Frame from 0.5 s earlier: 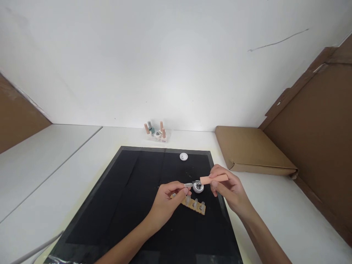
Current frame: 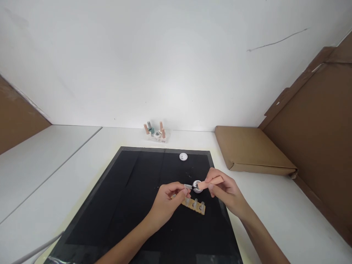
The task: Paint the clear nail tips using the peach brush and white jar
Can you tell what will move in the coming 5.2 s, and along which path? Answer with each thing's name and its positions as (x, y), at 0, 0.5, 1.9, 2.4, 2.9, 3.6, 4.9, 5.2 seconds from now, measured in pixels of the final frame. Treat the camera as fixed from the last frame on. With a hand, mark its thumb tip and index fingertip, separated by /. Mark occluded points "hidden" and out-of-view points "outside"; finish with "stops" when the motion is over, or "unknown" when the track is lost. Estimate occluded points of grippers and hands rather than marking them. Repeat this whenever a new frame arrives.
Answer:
peach-handled nail brush: (209, 183) (208, 185) (214, 189) (220, 177) (210, 172) (201, 175) (205, 178) (187, 217)
small white jar: (197, 186) (197, 186) (197, 186) (197, 186) (197, 186) (197, 186) (168, 182) (166, 183)
clear nail tip on a small stand: (188, 187) (188, 189) (193, 196) (191, 198) (186, 188) (181, 179) (153, 176) (152, 176)
left hand: (189, 189)/(191, 197) (189, 190)/(191, 201) (191, 196)/(195, 203) (192, 195)/(197, 201) (188, 189)/(192, 192) (187, 184)/(187, 181) (154, 180)/(163, 179) (155, 178)/(166, 179)
right hand: (208, 183)/(206, 188) (207, 184)/(206, 189) (215, 189)/(210, 190) (221, 176)/(217, 178) (205, 173)/(200, 170) (203, 196)/(196, 180) (201, 189)/(193, 179) (192, 235)/(174, 210)

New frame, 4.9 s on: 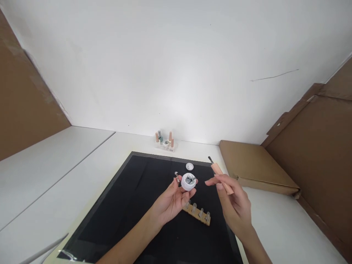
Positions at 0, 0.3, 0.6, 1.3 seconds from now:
peach-handled nail brush: (221, 177) (214, 198) (206, 202) (208, 200)
left hand: (178, 178)/(184, 179) (179, 176)/(186, 179) (182, 174)/(186, 180) (186, 176)/(189, 179)
right hand: (217, 186)/(213, 177) (217, 211)/(205, 192) (207, 216)/(197, 199) (206, 205)/(197, 193)

